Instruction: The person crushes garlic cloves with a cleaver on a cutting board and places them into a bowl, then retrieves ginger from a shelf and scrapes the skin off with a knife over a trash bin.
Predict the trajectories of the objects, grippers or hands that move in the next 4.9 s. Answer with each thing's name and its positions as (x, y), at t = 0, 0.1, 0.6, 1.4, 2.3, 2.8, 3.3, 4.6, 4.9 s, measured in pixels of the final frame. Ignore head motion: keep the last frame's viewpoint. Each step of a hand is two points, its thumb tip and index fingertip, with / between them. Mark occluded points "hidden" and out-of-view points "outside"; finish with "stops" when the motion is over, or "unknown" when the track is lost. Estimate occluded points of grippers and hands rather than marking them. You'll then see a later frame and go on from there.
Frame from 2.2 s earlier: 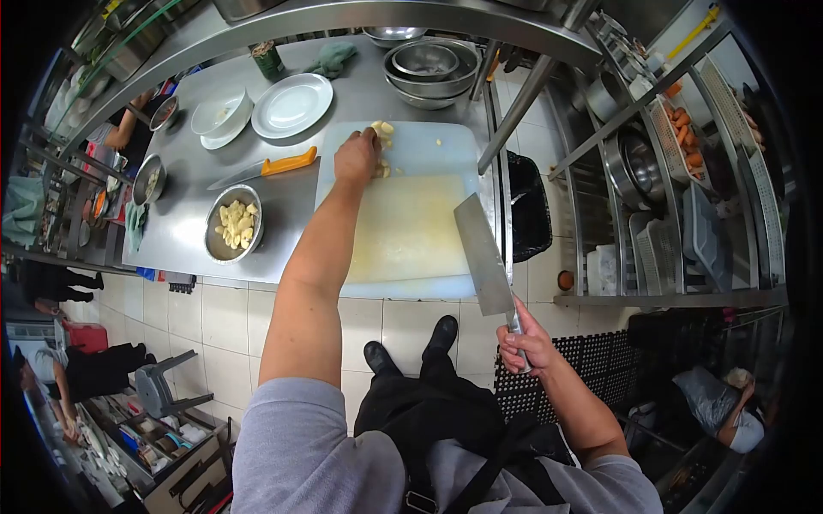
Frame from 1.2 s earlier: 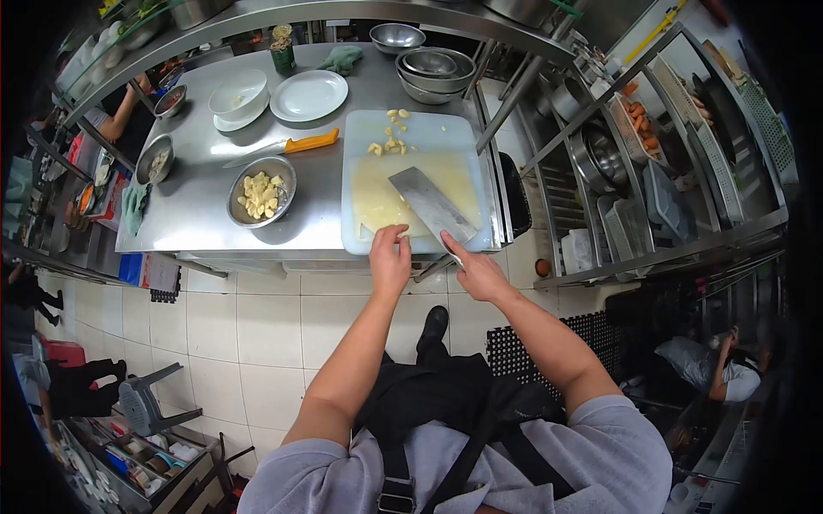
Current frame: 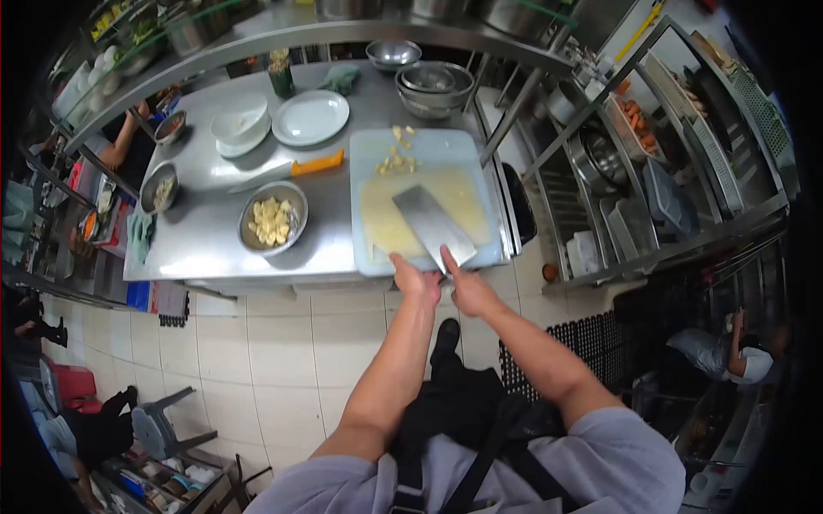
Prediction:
steel cleaver: (435, 227) (435, 227) (490, 233) (452, 203) (487, 234) (465, 215) (459, 220) (448, 231) (486, 218)
handful of garlic cloves: (438, 216) (440, 215) (453, 210) hidden hidden hidden hidden hidden hidden
handful of garlic cloves: (397, 162) (397, 162) (397, 162) (397, 162) (389, 151) (422, 216) (416, 226) (416, 226) (464, 209)
left hand: (391, 257)/(412, 252) (395, 259)/(412, 258) (438, 207)/(431, 189) (329, 145)/(317, 134) (398, 143)/(398, 138) (424, 205)/(419, 179) (415, 252)/(398, 225) (416, 269)/(429, 272) (424, 222)/(418, 203)
right hand: (460, 289)/(448, 243) (459, 290)/(447, 243) (515, 279)/(507, 261) (497, 247)/(475, 224) (502, 291)/(496, 261) (485, 270)/(478, 227) (496, 275)/(479, 232) (467, 287)/(461, 238) (509, 263)/(499, 236)

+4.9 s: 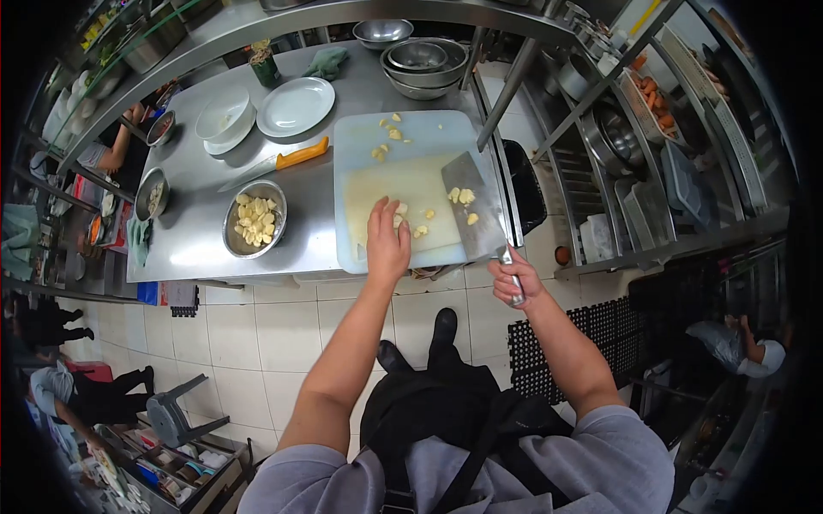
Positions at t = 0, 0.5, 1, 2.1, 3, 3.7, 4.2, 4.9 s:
steel cleaver: (477, 212) (421, 230) (377, 186) (465, 218) (503, 228) (498, 229) (511, 247) (528, 243)
handful of garlic cloves: (460, 197) (386, 211) (245, 208) hidden hidden hidden hidden hidden
handful of garlic cloves: (391, 127) (391, 127) (391, 127) (375, 133) (419, 202) stops
left hand: (405, 219)/(399, 198) (413, 198)/(396, 180) (247, 185)/(239, 176) (386, 136)/(383, 128) (385, 149)/(389, 143) (422, 134)/(422, 126) (437, 129)/(443, 129) (464, 177)/(472, 173)
right hand: (503, 263)/(493, 232) (451, 269)/(430, 241) (436, 229)/(407, 200) (483, 283)/(478, 246) (520, 293)/(514, 257) (508, 297)/(506, 260) (519, 315)/(519, 277) (540, 306)/(534, 272)

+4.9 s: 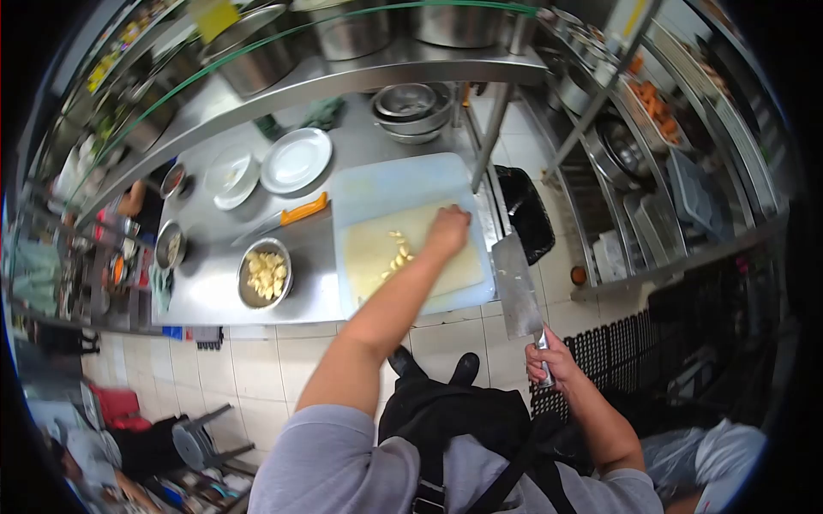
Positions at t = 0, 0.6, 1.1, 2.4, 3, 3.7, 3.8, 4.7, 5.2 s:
steel cleaver: (518, 290) (492, 289) (448, 283) (436, 239) (467, 266) (386, 305) (332, 307) (430, 266) (439, 222)
handful of garlic cloves: (400, 253) (400, 253) (400, 253) (400, 253) (400, 253) (340, 266) (272, 273) hidden hidden
few garlic cloves: hidden hidden (363, 264) (368, 275) (368, 275) (368, 275) (368, 275) (384, 280) (390, 293)
left hand: (457, 225)/(465, 219) (397, 269)/(392, 255) (373, 265)/(370, 257) (386, 302)/(409, 297) (431, 309)/(429, 296) (342, 259)/(333, 248) (269, 254)/(266, 247) (386, 277)/(376, 260) (376, 309)/(392, 307)
right hand: (529, 352)/(525, 318) (522, 343)/(506, 304) (482, 334)/(467, 287) (462, 327)/(451, 276) (485, 316)/(480, 277) (425, 352)/(399, 310) (388, 356)/(359, 313) (464, 326)/(446, 288) (448, 313)/(442, 280)

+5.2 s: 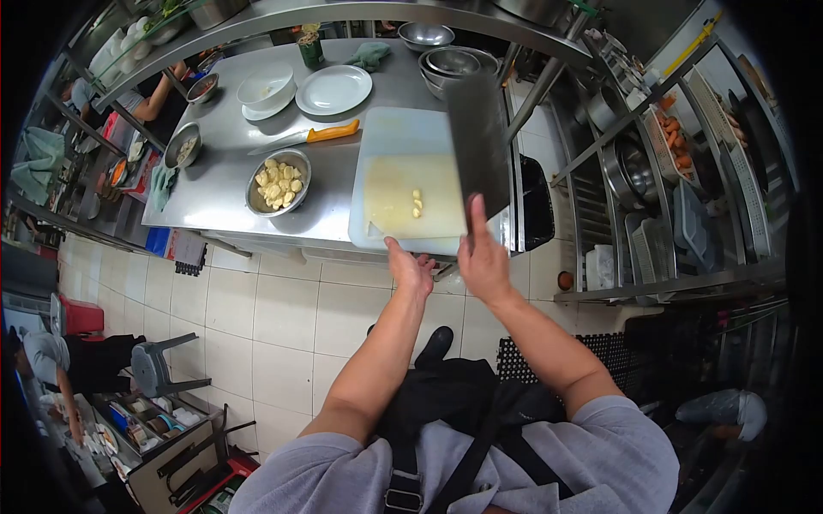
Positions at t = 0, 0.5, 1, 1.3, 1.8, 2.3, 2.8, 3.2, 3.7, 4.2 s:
steel cleaver: (480, 148) (453, 211) (407, 253) (306, 199) (555, 248) (641, 360) (633, 388) hidden hidden hidden
few garlic cloves: (417, 203) (443, 188) (392, 203) (266, 151) hidden hidden hidden hidden hidden hidden
left hand: (387, 232)/(398, 241) (418, 244)/(421, 235) (408, 202)/(399, 181) (269, 132)/(261, 123) (339, 176)/(340, 165) (617, 165)/(620, 160) (745, 126)/(749, 117) (734, 99)/(739, 101) (742, 102)/(735, 102) (732, 131)/(739, 128)
right hand: (465, 239)/(472, 196) (469, 265)/(467, 234) (416, 293)/(411, 272) (343, 250)/(330, 212) (560, 306)/(556, 273) (636, 378)/(632, 376) (624, 399)/(624, 397) (608, 413)/(603, 397) (640, 381)/(632, 385) (633, 375)/(629, 378)

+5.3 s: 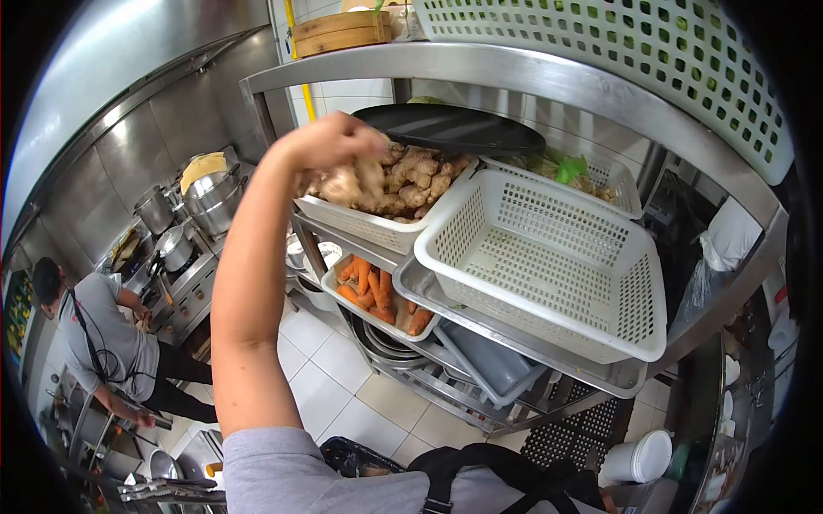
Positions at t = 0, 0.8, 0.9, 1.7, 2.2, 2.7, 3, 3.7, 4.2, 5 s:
steel cleaver: hidden (560, 461) (552, 472) outside outside outside outside outside stops
elongated ginger piece: (345, 184) outside outside outside outside outside outside outside hidden hidden
large knobby ginger piece: (368, 167) outside outside outside stops
left hand: (377, 144)/(371, 146) outside outside outside outside outside outside outside unknown
right hand: (587, 482)/(586, 477) (582, 460)/(577, 459) (579, 469)/(574, 470) outside outside outside outside outside outside outside

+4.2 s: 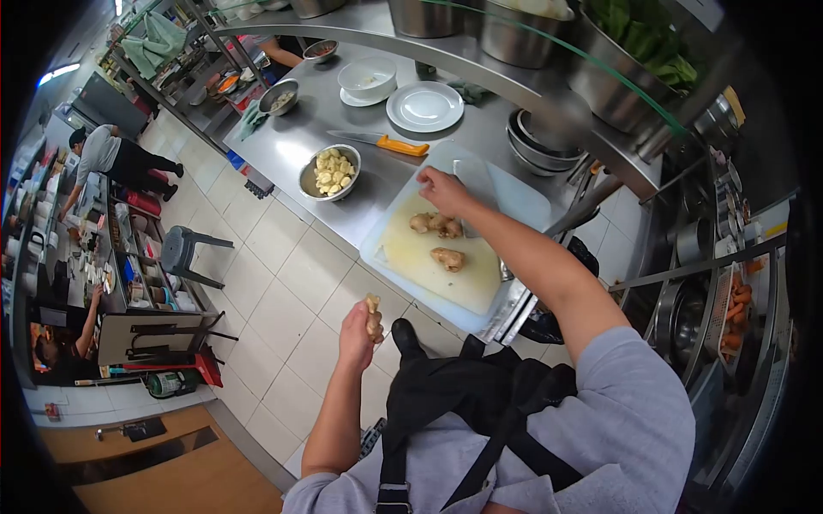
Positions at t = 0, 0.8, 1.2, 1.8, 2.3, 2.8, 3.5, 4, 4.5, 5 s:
orange-handled knife: (379, 140) (415, 155) (546, 291) (611, 333) (599, 320) (591, 299) (608, 279) (628, 303) (623, 288) (619, 279)
elongated ginger piece: (373, 317) (362, 240) (483, 280) (617, 320) (609, 310) (593, 301) (599, 280) (617, 270) (622, 283) (612, 274)
left hand: (364, 301)/(376, 300) (352, 223)/(369, 217) (484, 249)/(493, 259) (617, 304)/(618, 311) (606, 292)/(609, 300) (592, 286)/(596, 293) (599, 260)/(604, 268) (616, 253)/(621, 259) (620, 273)/(627, 276) (612, 254)/(617, 267)
right hand: (420, 189)/(422, 179) (429, 175)/(441, 152) (544, 322)/(543, 307) (624, 350)/(638, 324) (612, 337)/(625, 307) (599, 317)/(603, 296) (621, 290)/(617, 283) (640, 310)/(639, 300) (635, 297)/(635, 290) (634, 288)/(628, 286)

